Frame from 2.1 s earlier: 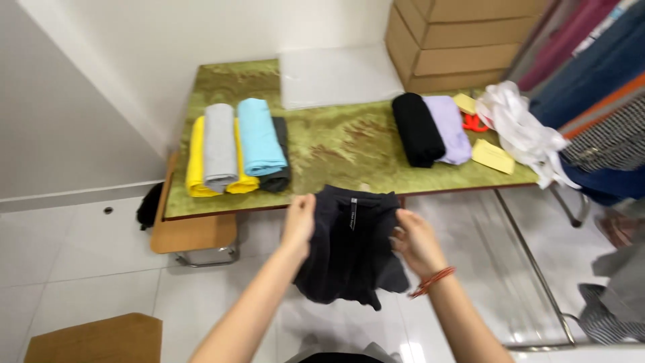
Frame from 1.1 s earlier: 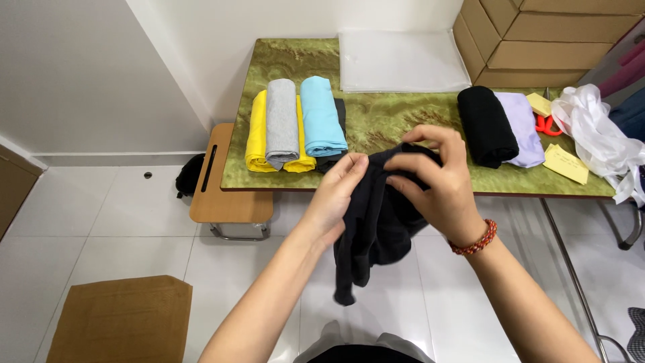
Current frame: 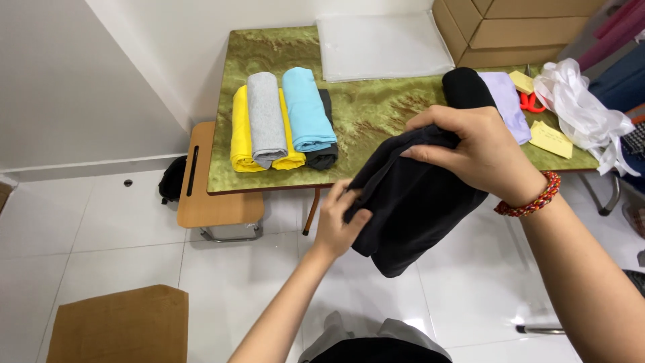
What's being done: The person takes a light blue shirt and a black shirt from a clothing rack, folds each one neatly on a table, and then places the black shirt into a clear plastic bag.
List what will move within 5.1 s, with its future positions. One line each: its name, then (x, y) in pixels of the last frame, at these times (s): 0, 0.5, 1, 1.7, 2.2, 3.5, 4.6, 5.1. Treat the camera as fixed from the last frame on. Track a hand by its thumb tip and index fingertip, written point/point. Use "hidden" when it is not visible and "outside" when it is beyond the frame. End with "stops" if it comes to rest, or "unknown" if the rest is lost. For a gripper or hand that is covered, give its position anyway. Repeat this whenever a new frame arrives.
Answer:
black long-sleeved shirt: (415, 200) (445, 204) (459, 200) (507, 188) (515, 185) (427, 93) (376, 77) (392, 79)
left hand: (368, 209)/(368, 196) (377, 245)/(378, 240) (414, 228)/(406, 223) (387, 235)/(388, 236) (349, 238)/(349, 234) (272, 126)/(266, 120) (285, 68)/(279, 79) (332, 33)/(330, 39)
right hand: (408, 154)/(408, 134) (476, 148)/(487, 126) (470, 148)/(477, 132) (556, 110)/(579, 91) (601, 106)/(614, 94) (471, 4)/outside (373, 33)/(374, 19) (378, 43)/(372, 48)

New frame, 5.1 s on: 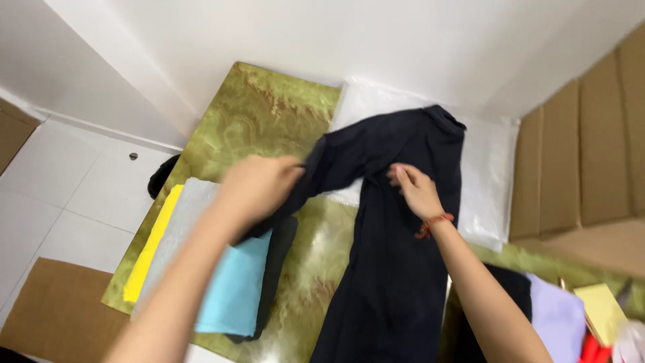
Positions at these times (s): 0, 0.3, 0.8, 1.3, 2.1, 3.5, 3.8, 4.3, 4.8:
black long-sleeved shirt: (395, 227) (399, 241) (399, 260) (394, 262) (402, 231) (395, 243) (394, 260) (389, 267) (385, 303)
left hand: (297, 178)/(300, 175) (419, 308)/(425, 291) outside outside/(334, 353) (371, 161)/(367, 152) (381, 171)/(385, 155) (376, 232)/(373, 221) (360, 217)/(369, 193) (357, 251)/(356, 228)
right hand: (396, 170)/(390, 167) (436, 281)/(415, 284) (417, 344)/(424, 310) outside/(418, 362) (461, 164)/(472, 155) (440, 204)/(439, 188) (449, 245)/(440, 233) (436, 238)/(436, 222) (425, 273)/(433, 252)

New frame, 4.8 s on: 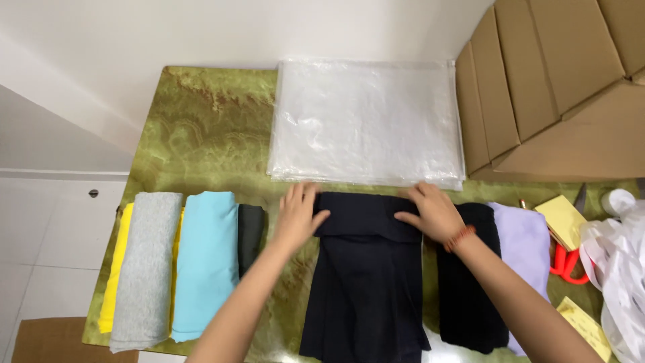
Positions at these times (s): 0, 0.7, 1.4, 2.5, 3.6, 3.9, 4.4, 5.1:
black long-sleeved shirt: (367, 257) (368, 291) (353, 316) (292, 255) (262, 272) (258, 276) (245, 275) (240, 269)
left hand: (328, 216)/(322, 194) (327, 291)/(310, 283) (319, 344)/(319, 322) (293, 289)/(267, 269) (227, 317)/(228, 306) (123, 284)/(108, 271) (90, 253)/(97, 249) (321, 241)/(323, 226)
right hand: (397, 219)/(401, 198) (409, 291)/(413, 283) (392, 361)/(383, 340) (293, 296)/(301, 275) (241, 268)/(266, 231) (222, 275)/(249, 237) (212, 270)/(240, 239) (373, 272)/(375, 260)

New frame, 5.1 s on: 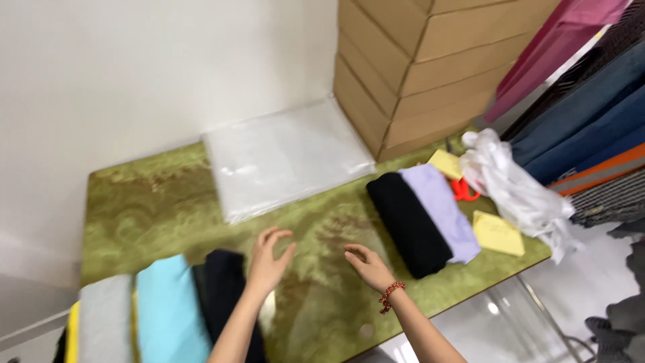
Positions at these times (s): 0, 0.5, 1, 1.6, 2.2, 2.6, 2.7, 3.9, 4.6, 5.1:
clear plastic zip bag: (287, 157) (287, 157) (287, 157) (296, 181) (305, 193) (301, 197) (299, 196) (298, 197) (317, 176) (319, 179)
left hand: (292, 244)/(289, 233) (324, 236)/(317, 233) (313, 232)/(315, 231) (286, 201)/(269, 203) (285, 240)/(277, 238) (318, 260)/(319, 251) (336, 259)/(338, 252) (363, 244)/(360, 236) (313, 240)/(311, 240) (304, 255)/(294, 245)
right hand: (344, 254)/(342, 247) (358, 180)/(361, 175) (361, 157)/(366, 160) (340, 237)/(337, 242) (324, 249)/(326, 247) (353, 253)/(356, 253) (370, 248)/(375, 244) (367, 236)/(367, 245) (388, 182)/(390, 186) (392, 186)/(394, 190)

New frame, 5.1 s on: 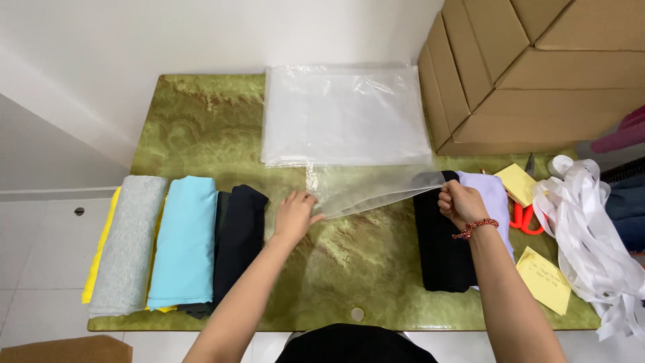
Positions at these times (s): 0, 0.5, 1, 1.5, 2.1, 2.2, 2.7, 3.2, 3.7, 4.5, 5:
black long-sleeved shirt: (240, 245) (240, 245) (240, 245) (240, 245) (240, 245) (240, 245) (257, 254) (370, 261) (368, 269) (363, 261) (361, 205)
clear plastic zip bag: (365, 149) (370, 147) (372, 150) (345, 146) (302, 143) (301, 146) (299, 148) (308, 142) (318, 144) (318, 152) (322, 161)
left hand: (322, 219)/(316, 206) (342, 200)/(339, 201) (346, 173)/(345, 174) (327, 180)/(329, 180) (288, 173)/(298, 164) (282, 172)/(294, 162) (278, 174)/(295, 159) (308, 195)/(326, 179) (302, 222)/(324, 200) (309, 233)/(327, 198) (311, 246)/(339, 217)
right hand: (440, 185)/(440, 190) (455, 181)/(452, 189) (349, 185)/(358, 171) (315, 160)/(317, 129) (265, 243)/(276, 247) (249, 246)/(264, 249) (253, 254)/(278, 240) (367, 272)/(380, 232) (366, 285)/(377, 254) (353, 266)/(368, 241) (350, 192)/(366, 197)

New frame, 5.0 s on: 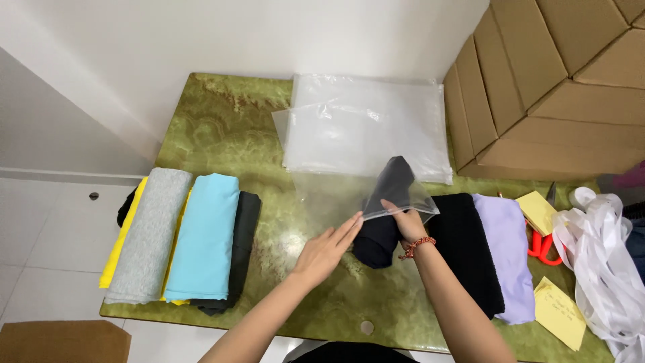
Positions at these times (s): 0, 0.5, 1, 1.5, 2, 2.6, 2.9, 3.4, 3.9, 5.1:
black long-sleeved shirt: (385, 212) (326, 154) (307, 133) (305, 130) (305, 132) (310, 142) (310, 141) (306, 129) (306, 130) (308, 142)
clear plastic zip bag: (351, 164) (341, 180) (348, 182) (342, 192) (336, 191) (334, 203) (332, 202) (327, 196) (321, 181) (328, 203)
left hand: (331, 247)/(364, 221) (333, 263)/(375, 235) (325, 275)/(349, 244) (305, 241)/(279, 236) (305, 249)/(281, 246) (292, 282)/(269, 253) (294, 263)/(279, 238) (304, 154)/(294, 134) (313, 149)/(302, 125) (305, 197)/(294, 177)
right hand: (373, 198)/(386, 205) (331, 144)/(324, 150) (314, 143)/(327, 150) (409, 197)/(406, 183) (402, 249)/(398, 236) (358, 213)/(360, 191) (365, 219)/(368, 197) (327, 146)/(328, 127) (311, 144)/(309, 124) (344, 180)/(344, 165)

